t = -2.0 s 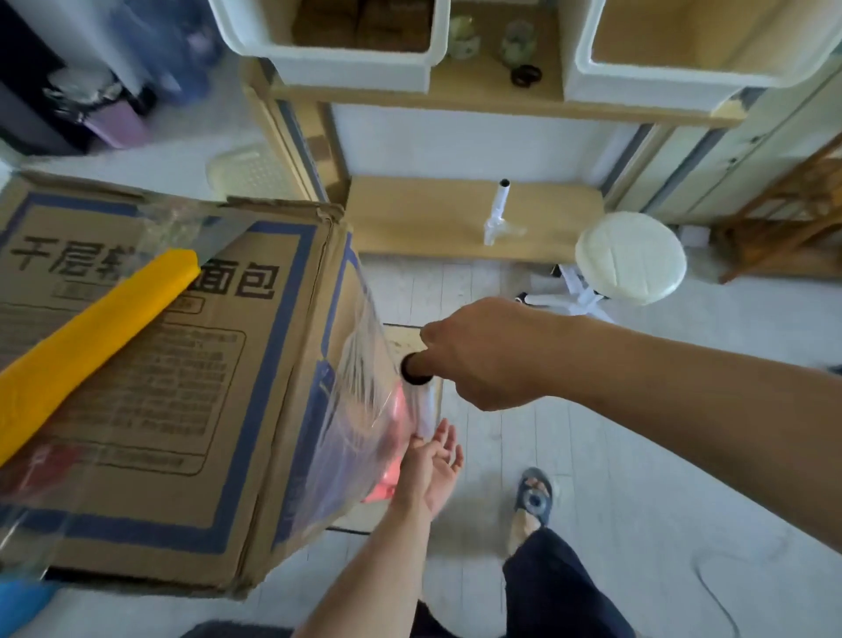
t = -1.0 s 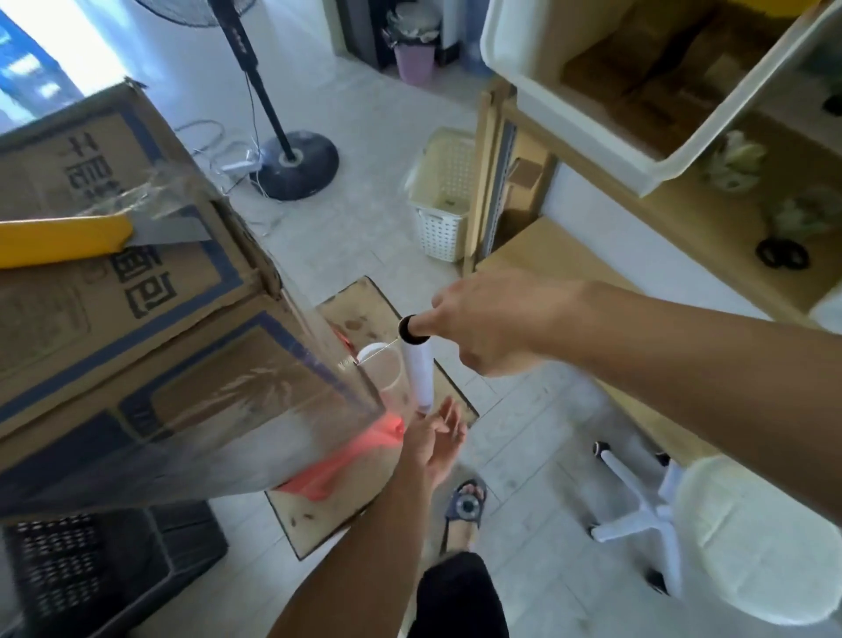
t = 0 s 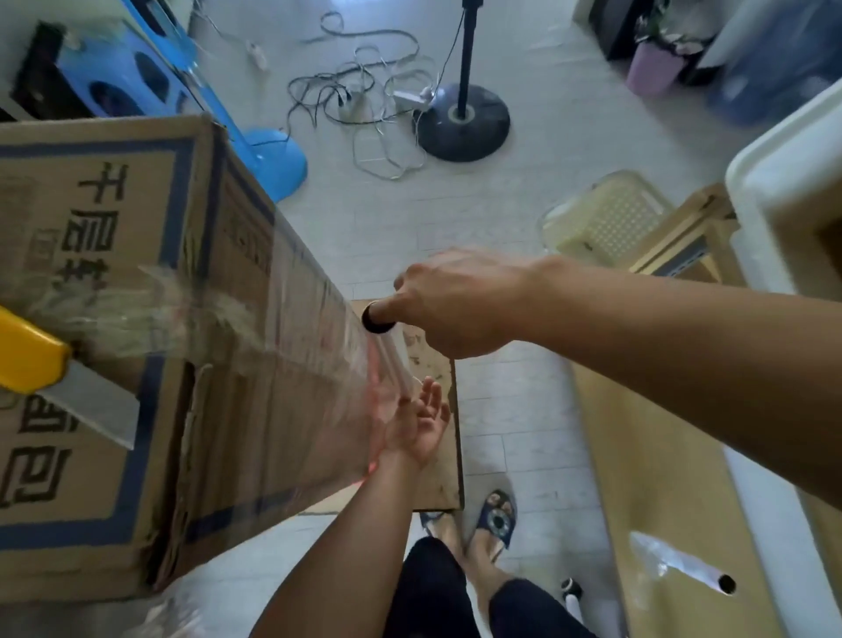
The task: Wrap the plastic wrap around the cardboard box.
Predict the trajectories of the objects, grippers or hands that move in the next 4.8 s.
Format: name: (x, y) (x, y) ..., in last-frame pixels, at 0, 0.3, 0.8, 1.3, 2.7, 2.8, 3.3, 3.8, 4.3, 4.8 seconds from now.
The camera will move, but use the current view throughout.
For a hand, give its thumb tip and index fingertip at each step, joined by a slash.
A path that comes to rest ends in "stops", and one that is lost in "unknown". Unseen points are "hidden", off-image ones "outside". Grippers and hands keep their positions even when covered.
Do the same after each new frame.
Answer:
roll of clear plastic wrap: (393, 355) (380, 316) (349, 277) (321, 249) (152, 294) (143, 298) (130, 310) (107, 368) (87, 407) (67, 405)
left hand: (429, 407)/(424, 383) (421, 375)/(415, 351) (413, 320)/(386, 296) (388, 284)/(368, 276) (207, 273)/(195, 303) (192, 276)/(189, 311) (192, 290)/(183, 326) (150, 327)/(180, 384) (149, 376)/(139, 413) (134, 382)/(121, 409)
right hand: (425, 299)/(352, 303) (397, 248)/(333, 260) (346, 188)/(302, 219) (294, 148)/(252, 193) (31, 231)/(66, 274) (13, 237)/(53, 278) outside/(30, 279) outside outside outside

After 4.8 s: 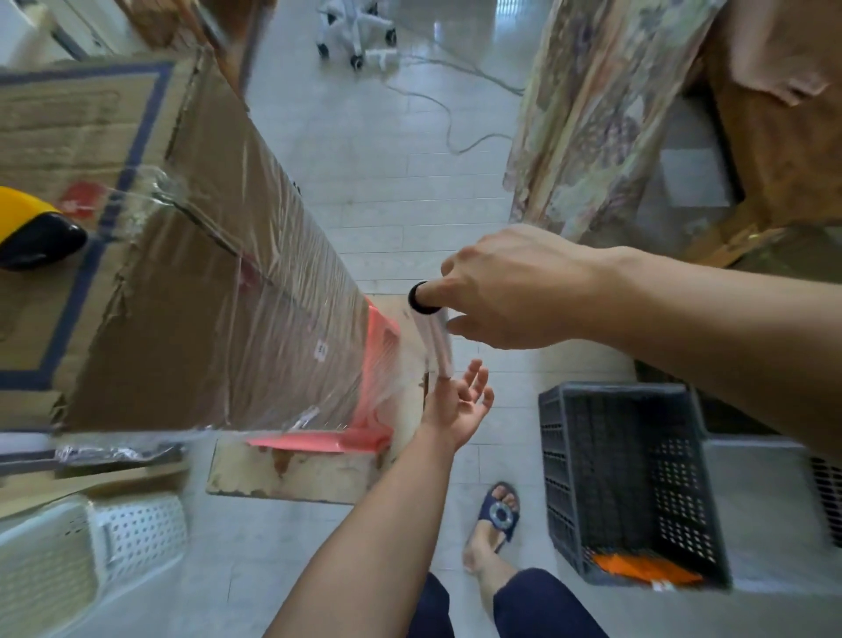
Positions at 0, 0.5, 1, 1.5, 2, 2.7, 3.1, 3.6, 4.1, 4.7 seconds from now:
roll of clear plastic wrap: (434, 335) (448, 411) (417, 462) (388, 454) (367, 429) (352, 430) (259, 499) (253, 544) (276, 554) (290, 567)
left hand: (462, 389)/(473, 363) (461, 444)/(462, 419) (432, 464)/(438, 461) (409, 453)/(418, 457) (388, 437)/(388, 440) (374, 426)/(382, 440) (341, 471)/(342, 468) (215, 525)/(247, 477) (293, 535)/(298, 495) (303, 525)/(306, 496)
right hand: (444, 308)/(427, 300) (409, 442)/(436, 421) (322, 519)/(374, 470) (288, 531)/(316, 477) (259, 462)/(310, 443) (251, 449)/(285, 448) (242, 454)/(295, 467) (237, 504)/(285, 478) (268, 517)/(307, 489) (297, 526)/(303, 509)

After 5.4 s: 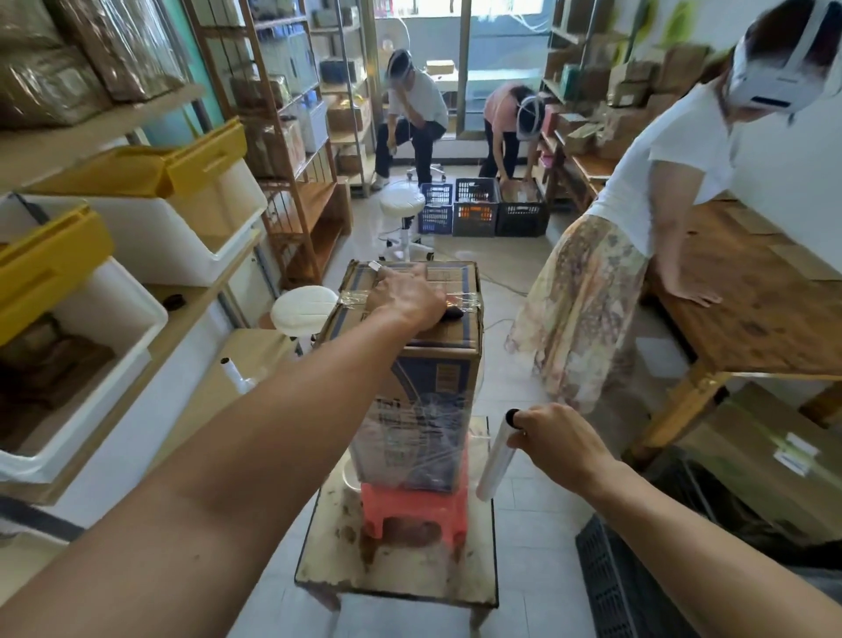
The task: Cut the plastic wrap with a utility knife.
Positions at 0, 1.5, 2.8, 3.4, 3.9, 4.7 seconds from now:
yellow utility knife: (445, 310) (484, 448) (476, 460) (479, 531) (476, 469) (483, 478)
left hand: (441, 286)/(418, 272) (478, 466)/(494, 483) (473, 466)/(482, 491) (476, 542)/(482, 551) (475, 482)/(488, 499) (481, 488)/(490, 507)

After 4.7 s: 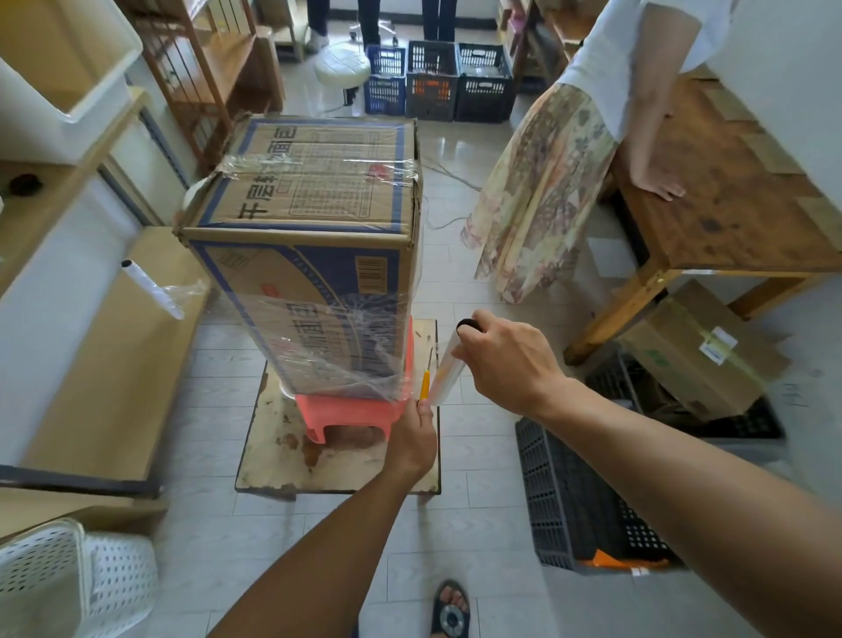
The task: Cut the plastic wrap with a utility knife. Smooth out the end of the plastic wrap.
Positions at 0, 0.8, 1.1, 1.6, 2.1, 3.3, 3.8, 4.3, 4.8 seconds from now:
roll of clear plastic wrap: (449, 367) (455, 367) (457, 378) (454, 363) (460, 365) (450, 349) (430, 339) (431, 374) (419, 396)
yellow utility knife: (425, 385) (428, 405) (430, 416) (406, 484) (426, 413) (412, 343) (366, 190) (365, 181) (364, 180)
left hand: (422, 397)/(431, 414) (424, 421)/(433, 434) (427, 423)/(434, 443) (401, 492)/(410, 508) (426, 423)/(430, 430) (399, 370)/(401, 342) (326, 194)/(336, 167) (340, 184)/(342, 161) (347, 186)/(347, 161)
right hand: (463, 345)/(474, 348) (466, 353)/(481, 353) (469, 363)/(483, 362) (463, 350)/(476, 348) (477, 350)/(492, 351) (460, 321)/(475, 319) (438, 302)/(451, 306) (430, 349)/(439, 354) (425, 385)/(425, 390)

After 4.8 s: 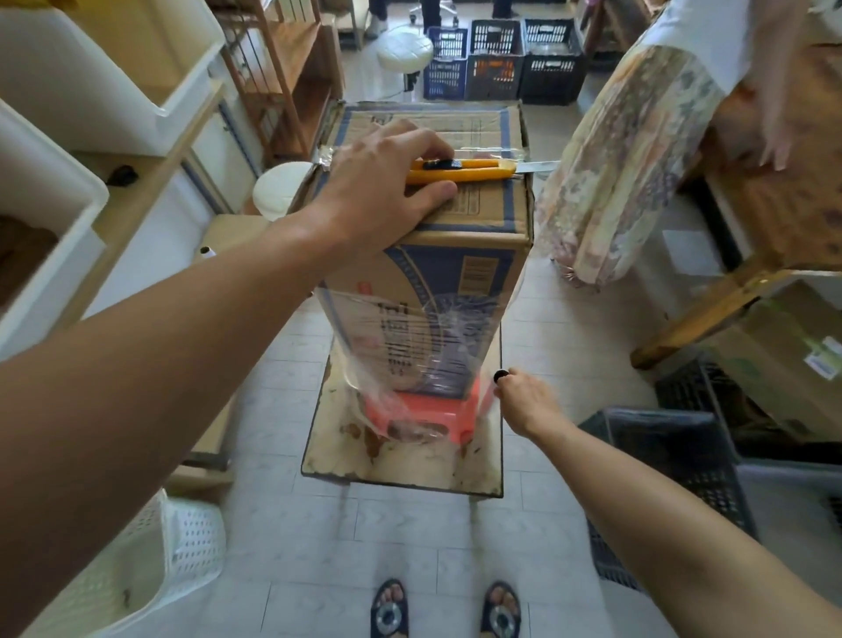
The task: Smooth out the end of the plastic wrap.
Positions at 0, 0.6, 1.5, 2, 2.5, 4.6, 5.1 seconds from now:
yellow utility knife: (458, 170) (455, 170) (436, 168) stops
left hand: (457, 177)/(453, 149) (452, 168)/(438, 118) (349, 351)/(337, 338) (348, 371)/(343, 391) (353, 378)/(363, 392) (398, 365)/(390, 395) (411, 370)/(419, 393)
right hand: (500, 388)/(500, 393) (488, 382)/(499, 370) (365, 391)/(366, 374) (302, 443)/(335, 394) (338, 395)/(334, 381) (391, 393)/(391, 389) (413, 425)/(428, 411)

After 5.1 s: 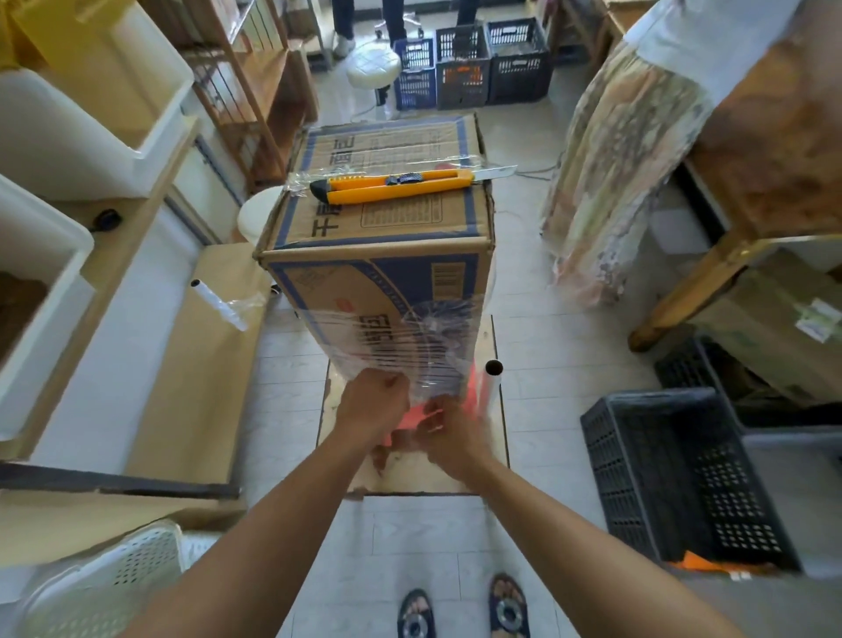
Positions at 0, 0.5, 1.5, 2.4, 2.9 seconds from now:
left hand: (400, 379)/(410, 401) (400, 379)/(408, 411) (397, 370)/(429, 364) (310, 367)/(345, 349) (300, 310)/(328, 302)
right hand: (409, 432)/(423, 418) (420, 395)/(415, 401) (384, 393)/(381, 384) (422, 388)/(404, 369) (423, 332)/(398, 322)

